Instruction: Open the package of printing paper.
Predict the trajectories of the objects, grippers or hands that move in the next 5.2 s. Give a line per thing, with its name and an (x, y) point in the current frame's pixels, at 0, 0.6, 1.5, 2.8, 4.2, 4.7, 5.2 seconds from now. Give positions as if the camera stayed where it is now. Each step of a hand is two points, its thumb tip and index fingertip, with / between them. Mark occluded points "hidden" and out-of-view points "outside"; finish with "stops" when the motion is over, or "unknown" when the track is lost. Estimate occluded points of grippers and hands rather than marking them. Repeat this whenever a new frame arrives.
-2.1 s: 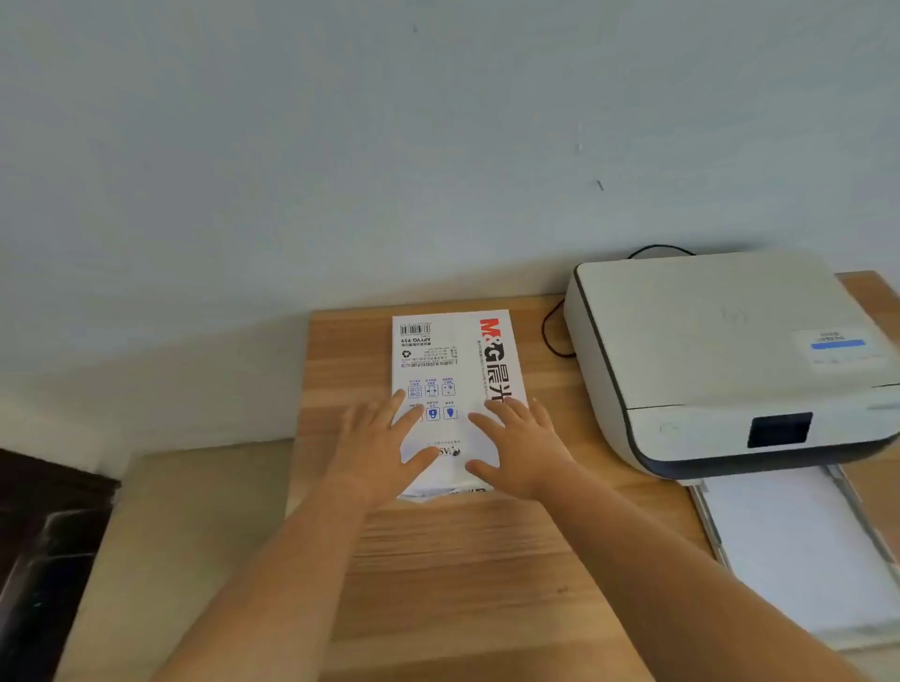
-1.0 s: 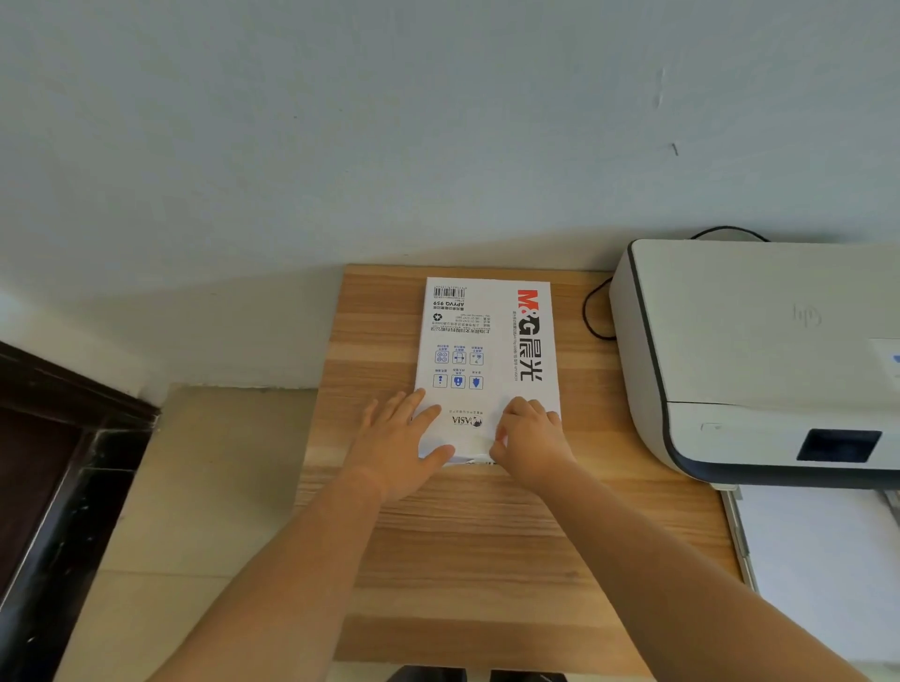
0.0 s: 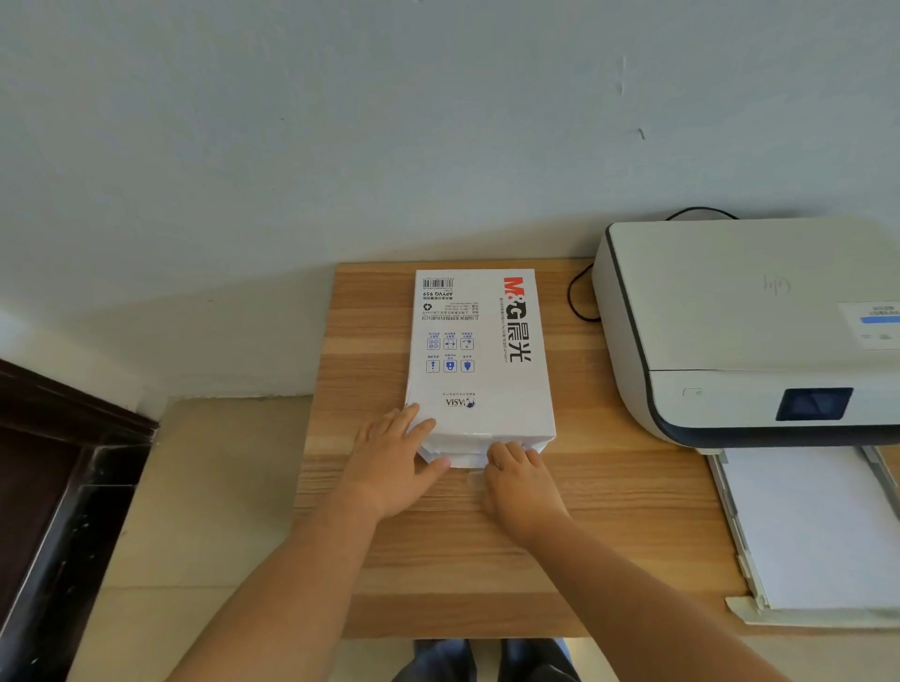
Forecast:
left hand: (445, 453)/(432, 413) (455, 457)/(442, 416) (469, 460)/(457, 417) (493, 449)/(492, 413) (475, 442)/(466, 414) (462, 435)/(461, 420) (449, 436)/(460, 415)
right hand: (493, 512)/(498, 498) (515, 448)/(539, 401) (540, 464)/(555, 411) (550, 462)/(574, 412) (504, 406)/(521, 373) stops

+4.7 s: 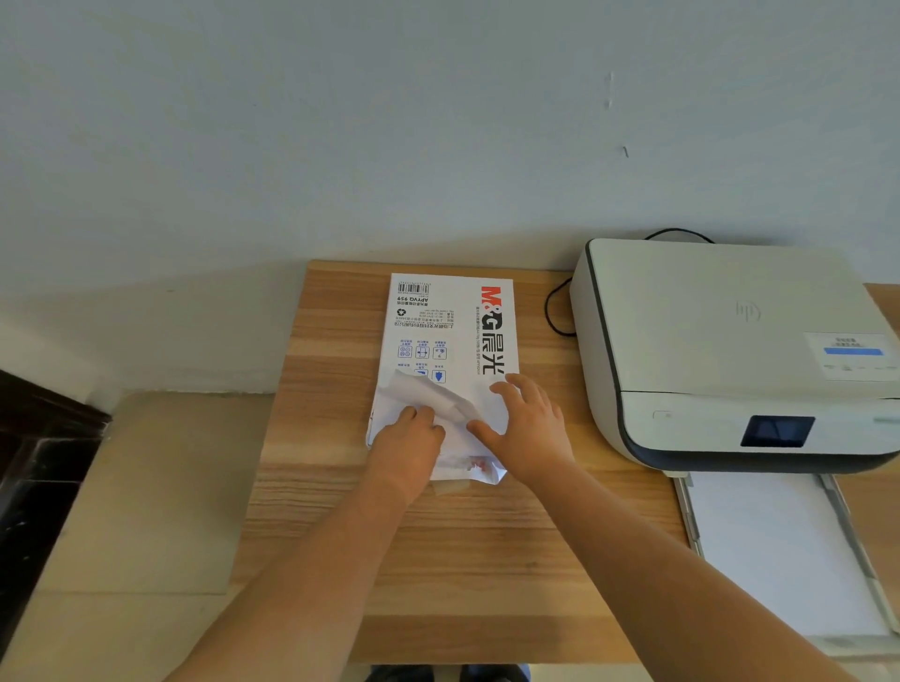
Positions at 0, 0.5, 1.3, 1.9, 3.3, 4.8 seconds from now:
white M&G printing paper package: (447, 370) (447, 369) (448, 368) (449, 368) (405, 352) (405, 352)
stack of white printing paper: hidden hidden (441, 462) (440, 482) (442, 508) (443, 608)
left hand: (429, 448)/(429, 432) (415, 449)/(428, 427) (415, 471)/(427, 455) (400, 515)/(416, 500) (390, 500)/(375, 476) (362, 612)/(360, 605)
right hand: (472, 418)/(494, 381) (472, 420)/(494, 383) (475, 453)/(489, 406) (505, 476)/(520, 443) (501, 513)/(505, 494) (539, 647)/(541, 594)

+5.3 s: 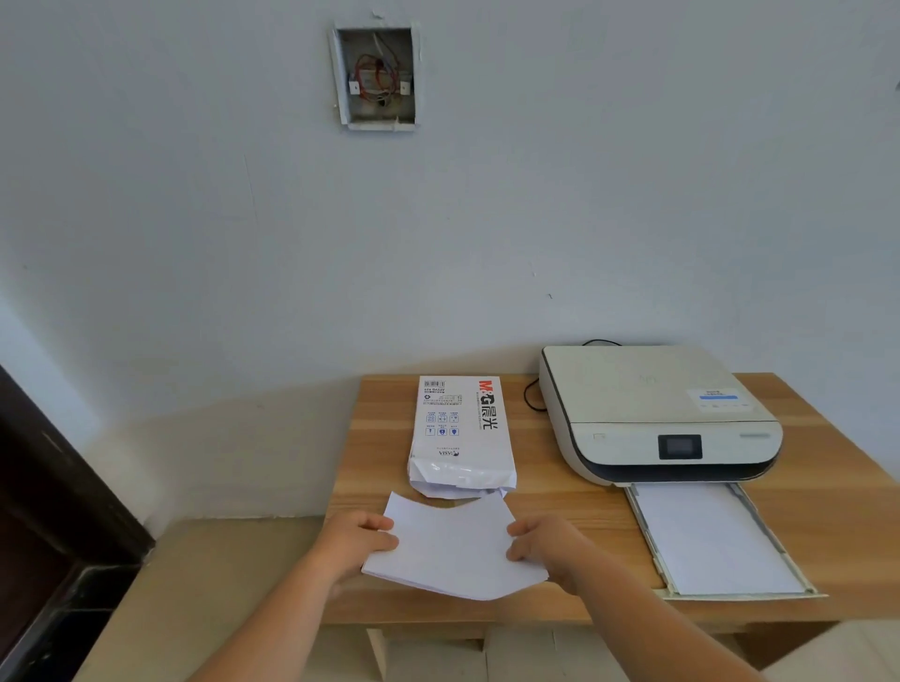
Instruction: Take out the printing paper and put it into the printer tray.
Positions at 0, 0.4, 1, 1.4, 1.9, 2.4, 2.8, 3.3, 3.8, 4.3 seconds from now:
stack of white printing paper: (453, 546) (458, 510) (524, 487) (615, 474) (692, 475) (717, 448) (734, 436) (769, 435) (782, 476) (783, 510)
left hand: (394, 545)/(393, 528) (396, 533)/(394, 505) (464, 527)/(455, 492) (561, 510)/(544, 475) (648, 499)/(631, 466) (671, 469)/(657, 440) (694, 456)/(676, 429) (738, 463)/(715, 434) (750, 497)/(719, 466) (749, 532)/(718, 500)
right hand: (511, 559)/(507, 537) (525, 544)/(521, 504) (595, 517)/(591, 478) (692, 507)/(678, 464) (766, 508)/(749, 472) (792, 479)/(776, 446) (804, 460)/(787, 430) (832, 454)/(810, 426) (850, 495)/(827, 465) (853, 528)/(828, 498)

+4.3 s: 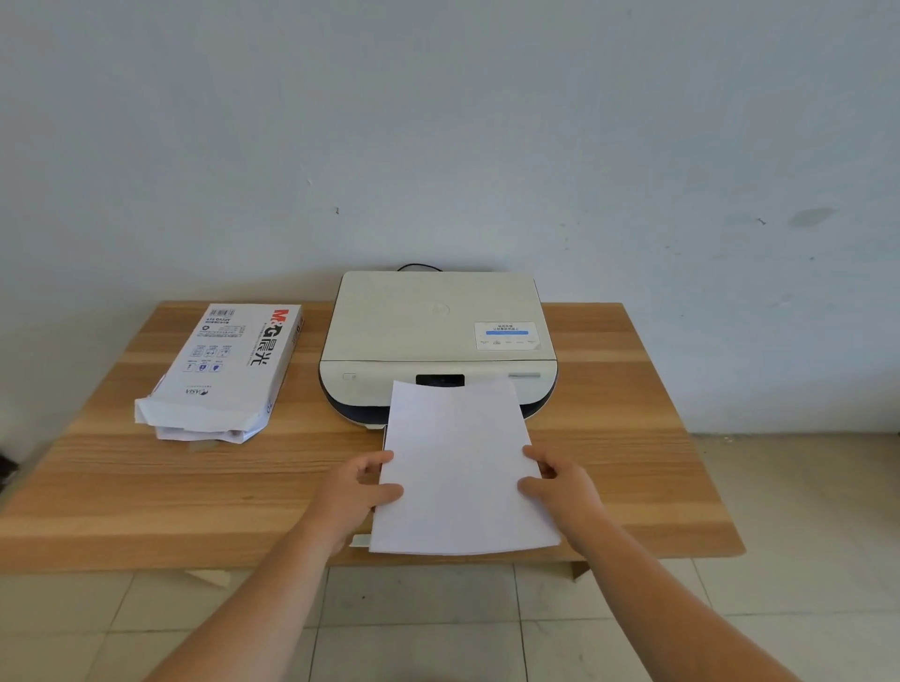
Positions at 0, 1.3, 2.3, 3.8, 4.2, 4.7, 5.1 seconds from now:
stack of white printing paper: (460, 465) (452, 514) (449, 497) (448, 481) stops
left hand: (402, 490)/(395, 454) (399, 558)/(391, 526) (389, 523)/(390, 500) (383, 482)/(391, 471) (386, 486)/(390, 462) (394, 487)/(391, 467) (403, 522)/(413, 493)
right hand: (524, 485)/(525, 451) (512, 549)/(516, 517) (503, 512)/(508, 489) (509, 475)/(501, 455) (511, 465)/(499, 443) (504, 470)/(500, 452) (480, 512)/(469, 485)

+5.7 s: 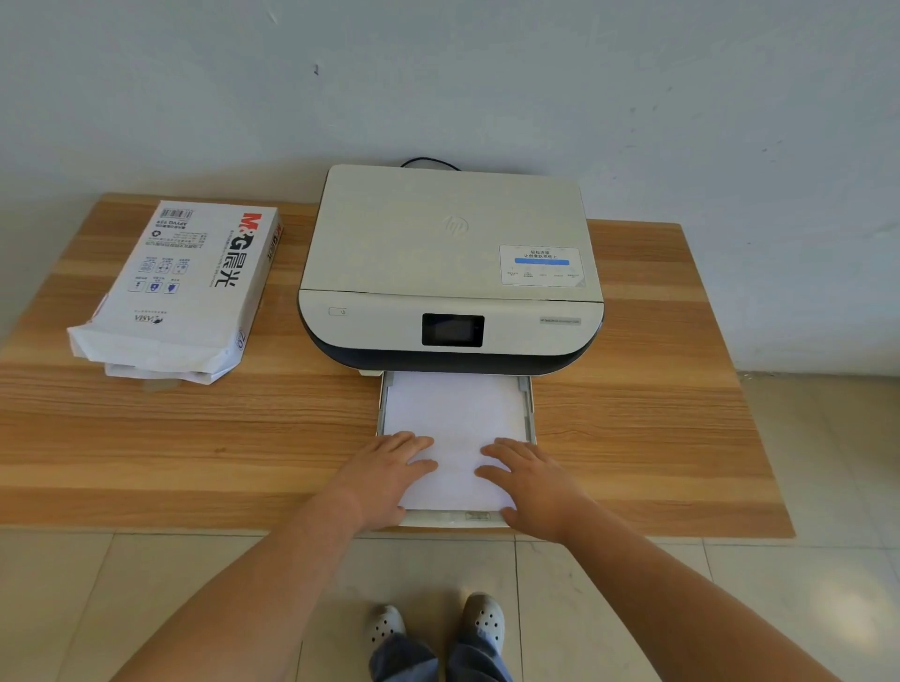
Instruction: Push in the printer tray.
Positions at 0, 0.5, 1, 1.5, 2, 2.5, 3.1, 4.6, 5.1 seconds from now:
left hand: (406, 499)/(439, 451) (408, 496)/(434, 444) (412, 497)/(433, 448) (412, 499)/(435, 446) (418, 498)/(439, 441) (416, 497)/(440, 443) (413, 497)/(437, 443) (426, 447)/(417, 420) (381, 406)/(368, 408)
right hand: (499, 501)/(474, 460) (500, 501)/(479, 457) (497, 498)/(476, 453) (498, 501)/(477, 447) (493, 501)/(473, 443) (495, 503)/(475, 445) (490, 502)/(474, 446) (515, 429)/(522, 415) (536, 415)/(536, 430)

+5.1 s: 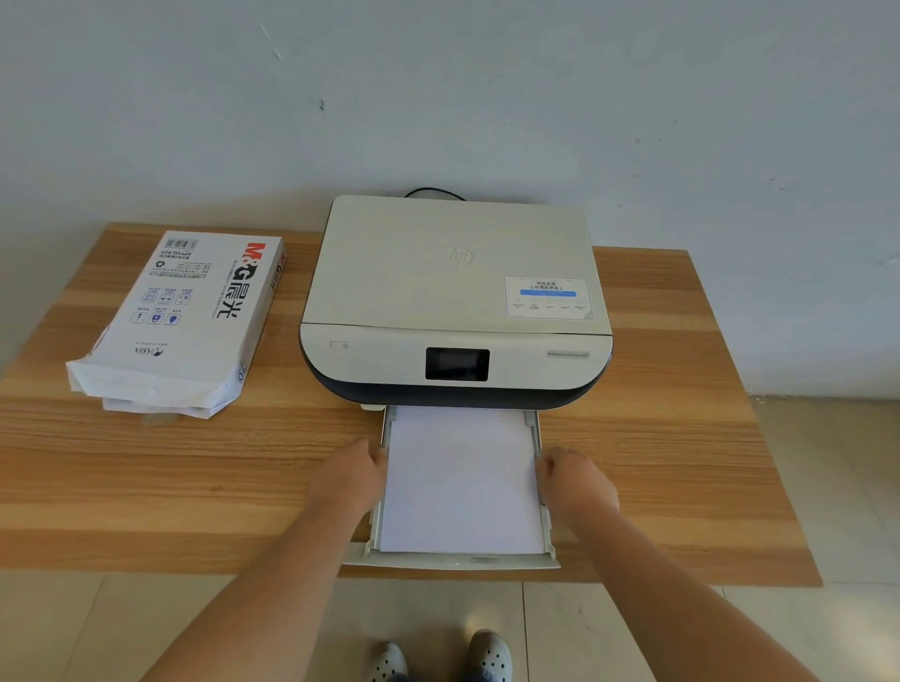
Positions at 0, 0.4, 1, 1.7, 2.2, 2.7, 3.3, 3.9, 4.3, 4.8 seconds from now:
left hand: (383, 443)/(370, 445) (384, 450)/(378, 465) (387, 451)/(382, 466) (388, 450)/(383, 464) (387, 449)/(385, 462) (387, 451)/(385, 456) (396, 455)/(387, 450) (427, 549)/(408, 492) (427, 574)/(412, 496) (422, 566)/(411, 491)
right hand: (544, 453)/(544, 468) (544, 457)/(543, 471) (542, 458)/(541, 468) (540, 457)/(536, 464) (540, 458)/(536, 463) (543, 460)/(536, 458) (538, 462)/(540, 461) (480, 548)/(494, 478) (479, 590)/(496, 526) (483, 565)/(490, 488)

